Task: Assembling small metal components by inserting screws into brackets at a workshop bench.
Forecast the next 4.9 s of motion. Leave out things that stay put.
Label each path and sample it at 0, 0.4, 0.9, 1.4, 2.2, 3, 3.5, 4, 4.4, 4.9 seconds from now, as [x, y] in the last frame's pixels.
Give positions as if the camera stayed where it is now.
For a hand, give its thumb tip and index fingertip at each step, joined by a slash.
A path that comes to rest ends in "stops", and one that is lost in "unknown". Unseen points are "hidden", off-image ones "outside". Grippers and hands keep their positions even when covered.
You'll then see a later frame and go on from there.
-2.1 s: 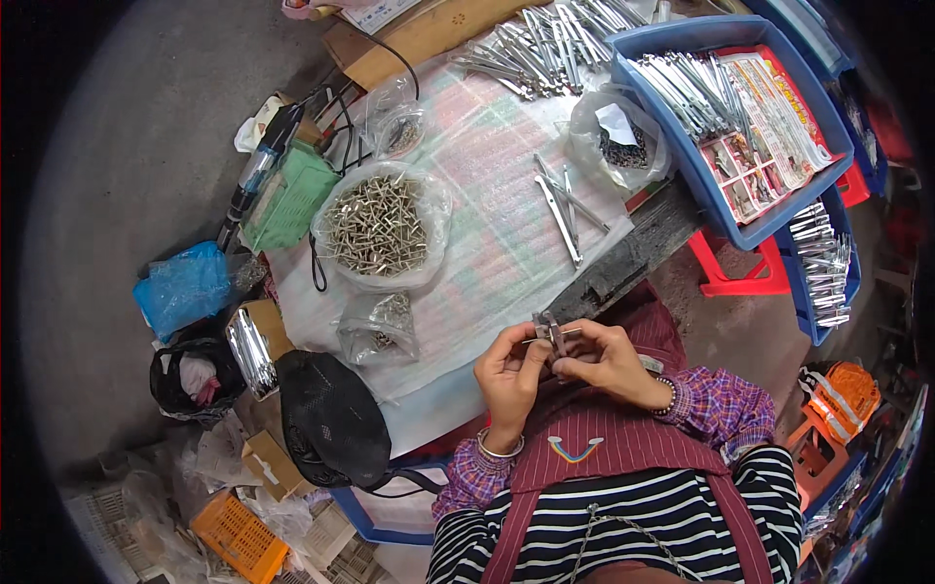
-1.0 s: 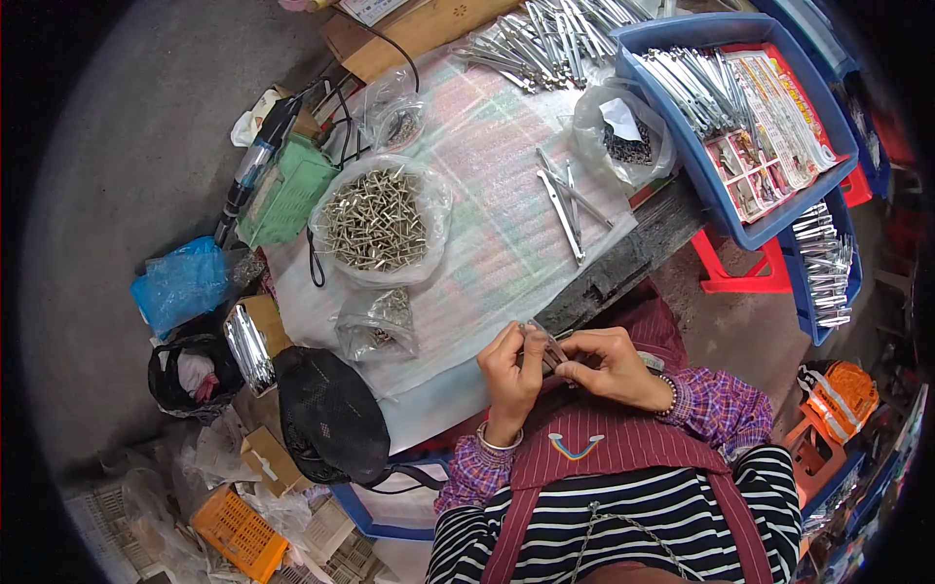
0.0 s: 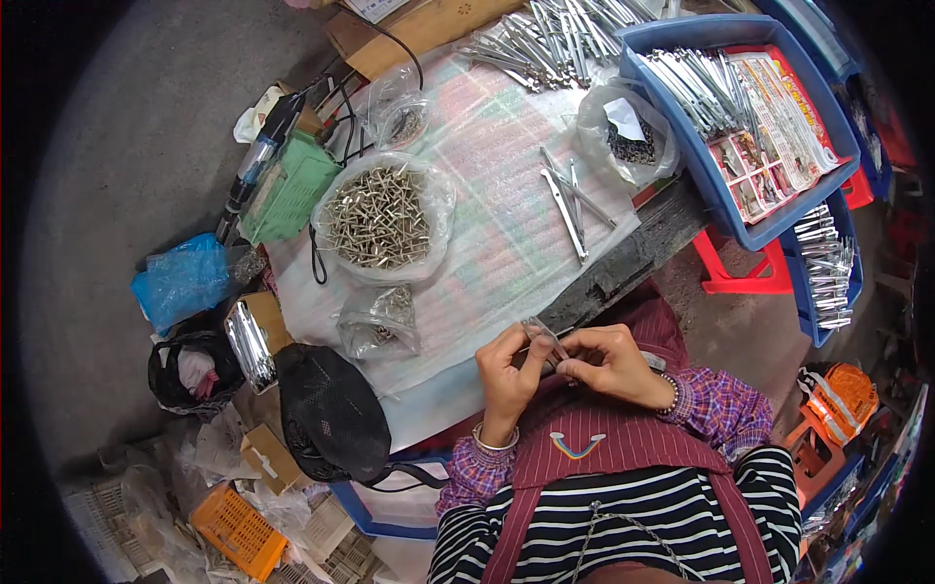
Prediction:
silver metal compass leg: [535, 336] [544, 333] [539, 341] [465, 366] [525, 343] [524, 348] [529, 348] [539, 346] [555, 344] [550, 340]
silver metal compass leg: [552, 340] [557, 332] [554, 336] [500, 297] [517, 290] stops
thin threaded screw with thumbwheel: [542, 345] [553, 336] [546, 342] [460, 353] [531, 343] [577, 326] [577, 327] [578, 331] [570, 344] [589, 326]
left hand: [548, 337]/[539, 341] [547, 345]/[543, 328] [535, 354]/[528, 339] [460, 362]/[448, 350] [525, 348]/[518, 338] [525, 345]/[518, 333] [531, 345]/[526, 333] [541, 345]/[537, 335] [558, 350]/[557, 338] [552, 346]/[552, 334]
right hand: [563, 365]/[557, 350] [565, 348]/[562, 328] [575, 335]/[572, 323] [518, 300]/[503, 288] [539, 352]/[538, 341] [582, 308]/[571, 316] [584, 327]/[578, 322] [583, 342]/[568, 324] [583, 349]/[572, 344] [600, 318]/[583, 323]

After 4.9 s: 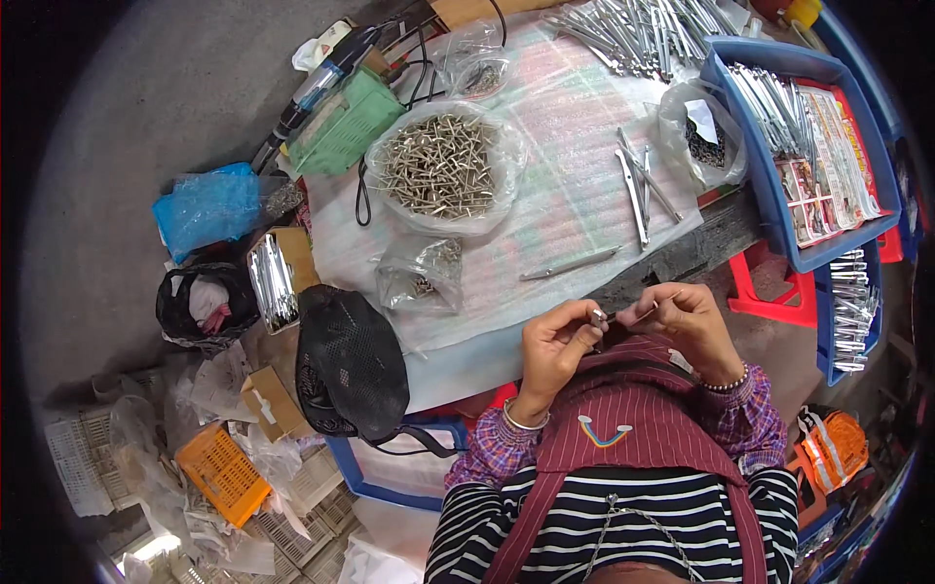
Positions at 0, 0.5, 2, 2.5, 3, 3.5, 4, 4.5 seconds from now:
silver metal compass leg: [599, 320] [591, 326] [583, 332] [582, 331] [579, 335] [586, 337] [583, 341] [581, 346]
thin threaded screw with thumbwheel: [643, 312] [628, 320] [623, 327] [615, 346] [606, 345] [635, 332] [608, 346] [602, 347]
left hand: [600, 327]/[602, 314] [596, 328]/[595, 317] [589, 334]/[583, 325] [590, 339]/[583, 323] [590, 333]/[580, 328] [583, 331]/[578, 322] [585, 335]/[584, 332] [585, 340]/[581, 334]
right hand: [655, 306]/[637, 308] [629, 328]/[626, 316] [624, 342]/[621, 327] [607, 351]/[612, 339] [602, 350]/[606, 340] [636, 340]/[631, 324] [616, 367]/[613, 344] [614, 372]/[613, 350]

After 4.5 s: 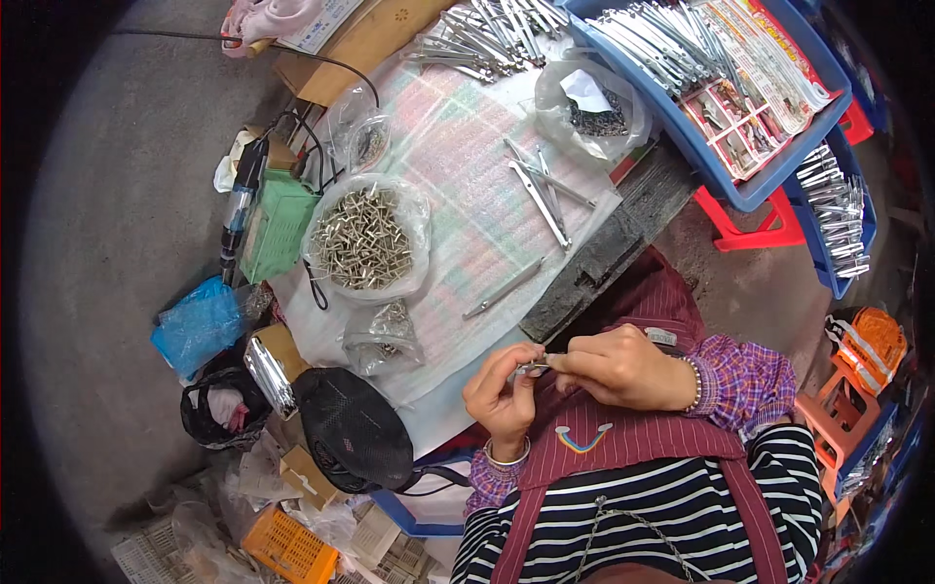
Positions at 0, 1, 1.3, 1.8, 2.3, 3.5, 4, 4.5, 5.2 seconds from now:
silver metal compass leg: [532, 366] [519, 357] [518, 353] [462, 379] [486, 348] [517, 342] [516, 338] [517, 341] [529, 349]
silver metal compass leg: [505, 288] [505, 288] [505, 288] [488, 298] [545, 312] [557, 329] [557, 328] [562, 331] [570, 319]
thin threaded screw with thumbwheel: [548, 364] [531, 358] [528, 355] [475, 373] [506, 350] [534, 328] [534, 328] [537, 337] [548, 338]
left hand: [533, 360]/[529, 355] [521, 356]/[517, 348] [519, 356]/[515, 345] [452, 373]/[447, 361] [506, 336]/[506, 335] [536, 326]/[533, 320] [535, 327]/[529, 321] [534, 339]/[527, 330] [546, 347]/[537, 331]
right hand: [568, 383]/[558, 365] [559, 373]/[557, 363] [543, 369]/[538, 355] [506, 304]/[492, 294] [542, 301]/[523, 311] [558, 313]/[561, 323] [561, 325]/[541, 323] [563, 325]/[547, 320] [571, 321]/[561, 316]

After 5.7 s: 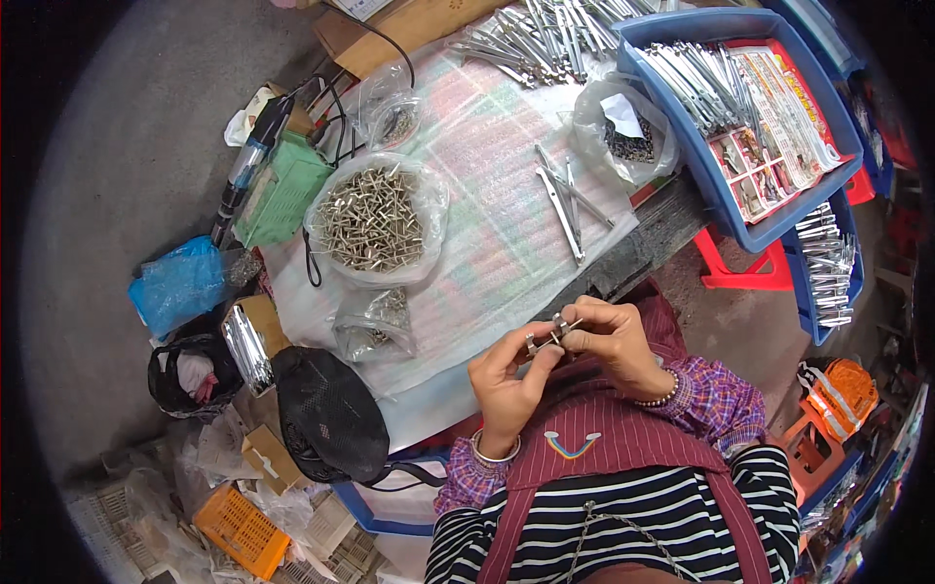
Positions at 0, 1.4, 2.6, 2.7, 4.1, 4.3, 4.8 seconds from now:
silver metal compass leg: [532, 346] [545, 329] [547, 335] [547, 335] [546, 370] [547, 369] [535, 355]
silver metal compass leg: [560, 326] [559, 325] [559, 333] [559, 333] [562, 361] [563, 356] [552, 362]
thin threaded screw with thumbwheel: [555, 337] [557, 330] [559, 338] [559, 338] [553, 373] [555, 367] [543, 345]
left hand: [551, 346]/[546, 329] [547, 342]/[537, 327] [549, 344]/[543, 334] [550, 345]/[544, 334] [545, 377]/[549, 361] [545, 373]/[546, 355] [528, 352]/[524, 335]
right hand: [565, 341]/[557, 329] [566, 336]/[561, 320] [563, 343]/[562, 332] [563, 343]/[563, 332] [575, 325]/[569, 315] [574, 318]/[565, 308] [552, 369]/[546, 297]

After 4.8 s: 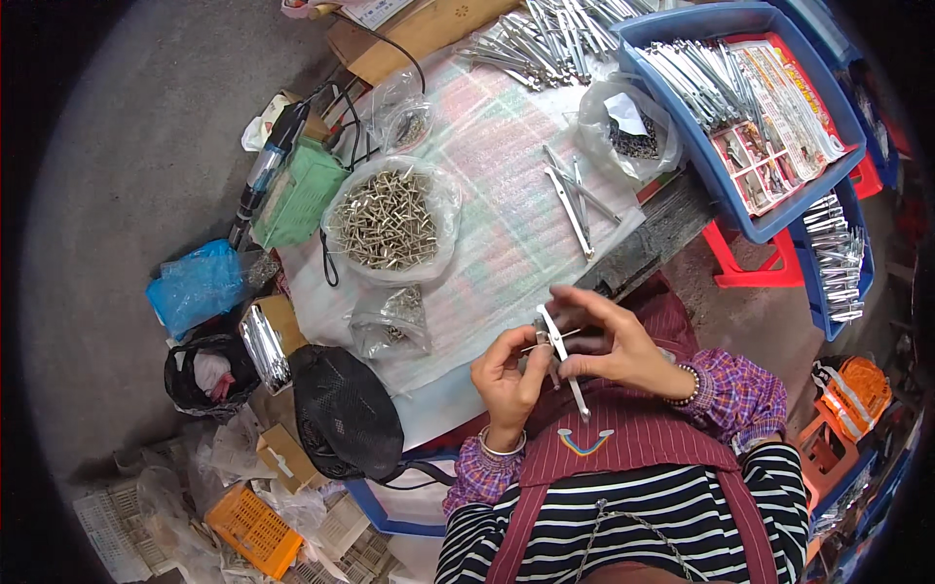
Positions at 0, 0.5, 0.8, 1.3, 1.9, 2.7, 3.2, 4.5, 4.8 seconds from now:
silver metal compass leg: [546, 350] [546, 331] [544, 328] [538, 334] [543, 334] [549, 336] [544, 352] [486, 365] [492, 363]
silver metal compass leg: [562, 356] [562, 342] [562, 338] [559, 337] [563, 341] [563, 337] [554, 337] [525, 277] [524, 290]
thin threaded screw with thumbwheel: [554, 340] [553, 336] [553, 330] [548, 339] [552, 339] [559, 340] [549, 344] [479, 352] [484, 351]
left hand: [540, 347]/[535, 331] [548, 341]/[539, 323] [547, 340]/[538, 320] [558, 340]/[546, 327] [558, 336]/[550, 340] [553, 345]/[548, 329] [542, 353]/[535, 337] [477, 360]/[464, 344] [485, 358]/[474, 342]
right hand: [562, 362]/[555, 293] [568, 357]/[560, 342] [565, 355]/[558, 339] [571, 355]/[566, 340] [568, 357]/[563, 345] [571, 347]/[569, 330] [565, 352]/[563, 334] [545, 279]/[529, 268] [547, 290]/[527, 282]

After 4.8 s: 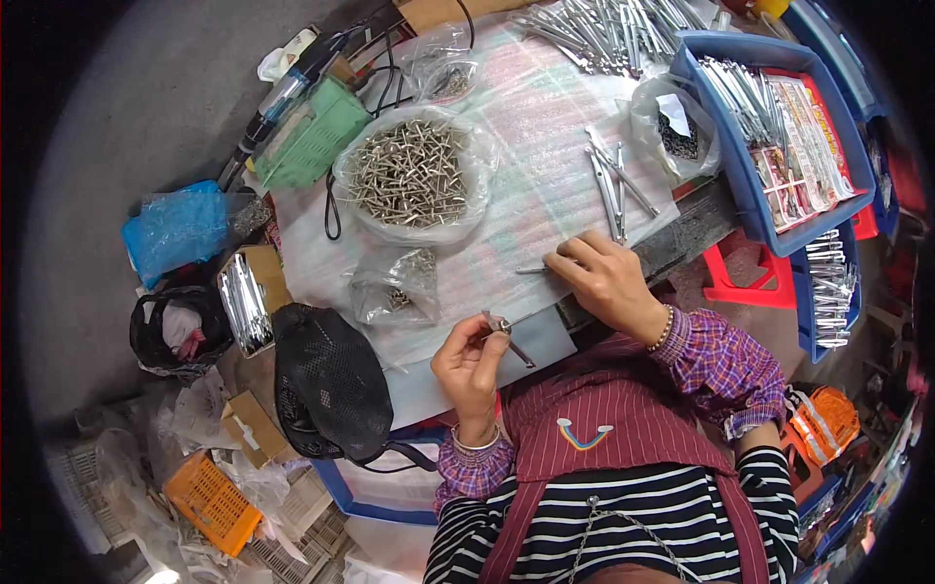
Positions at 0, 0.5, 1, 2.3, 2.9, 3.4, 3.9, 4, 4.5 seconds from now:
silver metal compass leg: [508, 340] [527, 330] [560, 323] [548, 330] [554, 336] [552, 346] [556, 356] stops
silver metal compass leg: [549, 267] [569, 263] stops
thin threaded screw with thumbwheel: [501, 327] [525, 321] [568, 328] [587, 320] [581, 345] [582, 351] [584, 359] stops
left hand: [501, 335]/[491, 316] [523, 326]/[515, 309] [558, 331]/[552, 317] [541, 328]/[542, 313] [553, 336]/[554, 326] [553, 344]/[554, 339] [558, 345]/[559, 343] [558, 344]/[559, 342] [563, 351]/[563, 350]
right hand: [572, 272]/[555, 259] [575, 305]/[564, 281] [579, 334]/[578, 324] [594, 315]/[579, 321] [573, 353]/[575, 341] [576, 361]/[580, 352] [586, 366]/[593, 352] [587, 365]/[595, 351] [595, 365]/[598, 353]

